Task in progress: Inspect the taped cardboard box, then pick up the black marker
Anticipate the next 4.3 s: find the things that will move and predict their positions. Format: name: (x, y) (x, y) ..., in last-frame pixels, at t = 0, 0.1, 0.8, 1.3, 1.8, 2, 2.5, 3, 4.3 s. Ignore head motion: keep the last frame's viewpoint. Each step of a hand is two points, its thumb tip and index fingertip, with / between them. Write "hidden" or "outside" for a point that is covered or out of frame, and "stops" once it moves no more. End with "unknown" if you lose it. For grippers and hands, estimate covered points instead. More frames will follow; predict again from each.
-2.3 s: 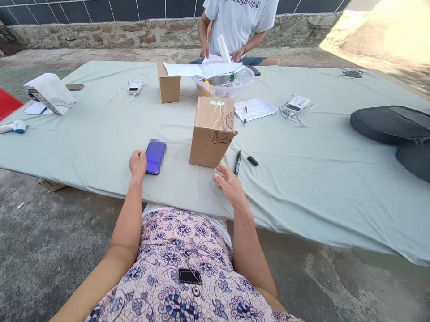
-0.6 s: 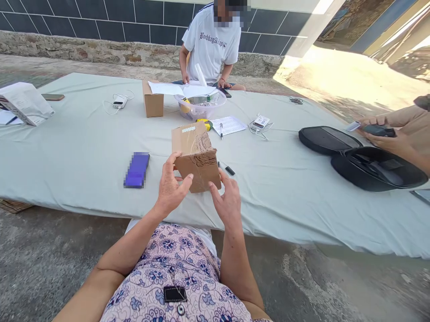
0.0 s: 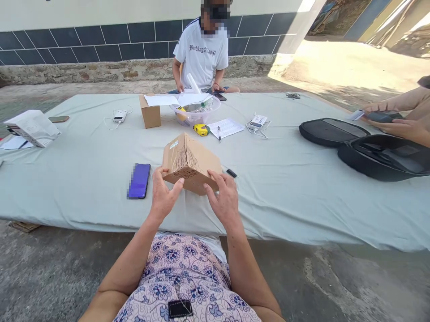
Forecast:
taped cardboard box with black scribbles: (191, 164) (192, 164) (192, 163) (188, 165) (187, 166) (186, 167) (189, 171) (188, 177) (196, 181)
left hand: (180, 179)/(167, 171) (182, 180)/(168, 170) (183, 185)/(183, 161) (177, 185)/(172, 166) (182, 193)/(176, 174) (179, 192)/(173, 174) (179, 187)/(165, 179) (171, 182)/(158, 178) (169, 197)/(162, 178)
right hand: (207, 183)/(208, 172) (206, 183)/(207, 171) (205, 181)/(208, 173) (199, 181)/(202, 174) (189, 182)/(205, 177) (194, 180)/(204, 177) (204, 179)/(205, 178) (214, 179)/(216, 176) (227, 179)/(226, 170)

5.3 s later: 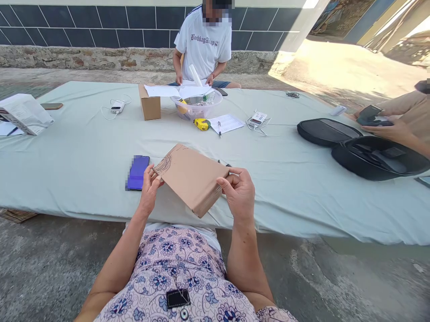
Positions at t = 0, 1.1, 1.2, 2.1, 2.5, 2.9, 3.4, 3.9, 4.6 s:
taped cardboard box with black scribbles: (192, 178) (188, 166) (188, 166) (192, 160) (192, 161) (191, 162) (190, 162) (188, 162) (186, 157)
left hand: (160, 176)/(154, 165) (190, 202)/(176, 179) (190, 200)/(176, 179) (173, 176)/(176, 171) (176, 170)/(178, 169) (189, 163)/(182, 163) (179, 165)/(181, 161) (183, 170)/(178, 164) (170, 170)/(167, 167)
right hand: (216, 175)/(224, 172) (206, 161)/(215, 165) (205, 160)/(214, 165) (203, 160)/(209, 157) (191, 158)/(214, 155) (202, 160)/(210, 161) (204, 161)/(212, 162) (198, 163)/(201, 162) (206, 163)/(204, 160)

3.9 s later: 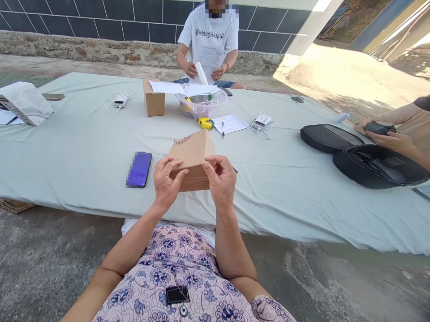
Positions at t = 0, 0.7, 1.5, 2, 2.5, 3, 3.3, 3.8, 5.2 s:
left hand: (186, 168)/(181, 162) (173, 167)/(169, 165) (178, 162)/(170, 164) (181, 164)/(171, 165) (183, 167)/(174, 166) (182, 174)/(177, 167) (180, 176)/(176, 167) (179, 173)/(175, 164) (177, 161)/(169, 155)
right hand: (203, 162)/(205, 161) (210, 163)/(208, 159) (202, 168)/(200, 167) (193, 167)/(201, 168) (187, 166)/(202, 165) (185, 169)/(203, 164) (192, 167)/(202, 165) (203, 167)/(201, 164) (202, 170)/(202, 160)

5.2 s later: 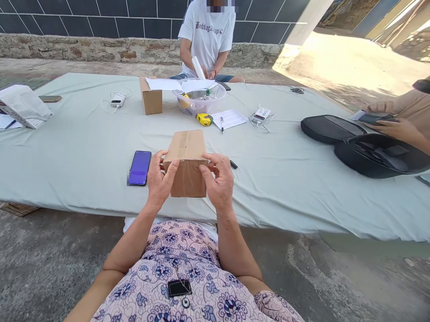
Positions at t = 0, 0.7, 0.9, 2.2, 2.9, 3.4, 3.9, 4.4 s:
left hand: (176, 159)/(169, 153) (169, 162)/(161, 157) (169, 163)/(161, 158) (163, 162)/(161, 175) (179, 159)/(169, 152) (187, 166)/(172, 156) (174, 161)/(161, 158) (158, 159)/(152, 160)
right hand: (202, 166)/(201, 156) (196, 169)/(190, 162) (193, 170)/(190, 164) (215, 166)/(209, 162) (205, 169)/(200, 164) (195, 170)/(199, 163) (207, 165)/(204, 161) (197, 171)/(197, 161)

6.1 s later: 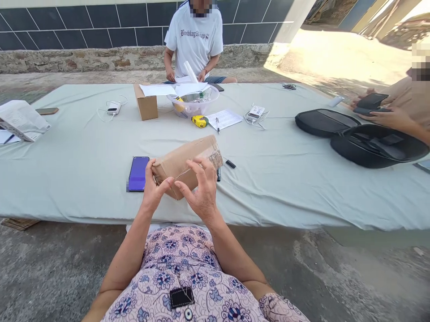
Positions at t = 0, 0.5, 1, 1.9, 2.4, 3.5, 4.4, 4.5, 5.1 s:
taped cardboard box with black scribbles: (187, 166) (188, 175) (186, 171) (193, 172) (204, 113) (195, 160) (191, 149) (187, 150) (189, 141)
left hand: (171, 177)/(155, 160) (155, 182)/(154, 160) (147, 163)/(163, 163) (149, 156)/(157, 150) unknown
right hand: (176, 180)/(185, 162) (222, 161)/(220, 160) (224, 162)/(221, 165) (229, 162)/(227, 151) (258, 115)/(253, 101) (213, 154)/(231, 139) (197, 160)/(237, 134) (199, 160)/(233, 135) (210, 157)/(235, 138)

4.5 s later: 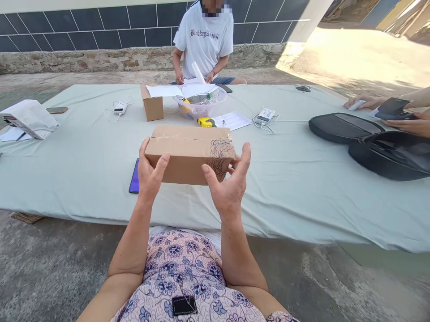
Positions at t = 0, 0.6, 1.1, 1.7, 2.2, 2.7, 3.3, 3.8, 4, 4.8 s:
taped cardboard box with black scribbles: (190, 155) (193, 146) (189, 149) (192, 149) (199, 148) (199, 139) (181, 142) (176, 139) (180, 137) (175, 149)
left hand: (168, 154)/(149, 137) (173, 161)/(153, 137) (164, 161)/(150, 139) (152, 150)/(150, 160) (161, 157)/(157, 161) (164, 166)/(160, 155) (157, 165)/(148, 153) (153, 163)/(139, 154) (154, 162)/(140, 149) (152, 158)/(153, 143)
right hand: (202, 165)/(240, 141) (214, 162)/(241, 144) (227, 160)/(228, 146) (235, 157)/(230, 166) (215, 159)/(233, 161) (203, 162)/(233, 152) (212, 162)/(216, 167) (224, 166)/(213, 166) (227, 164)/(216, 161) (196, 192)/(216, 148)

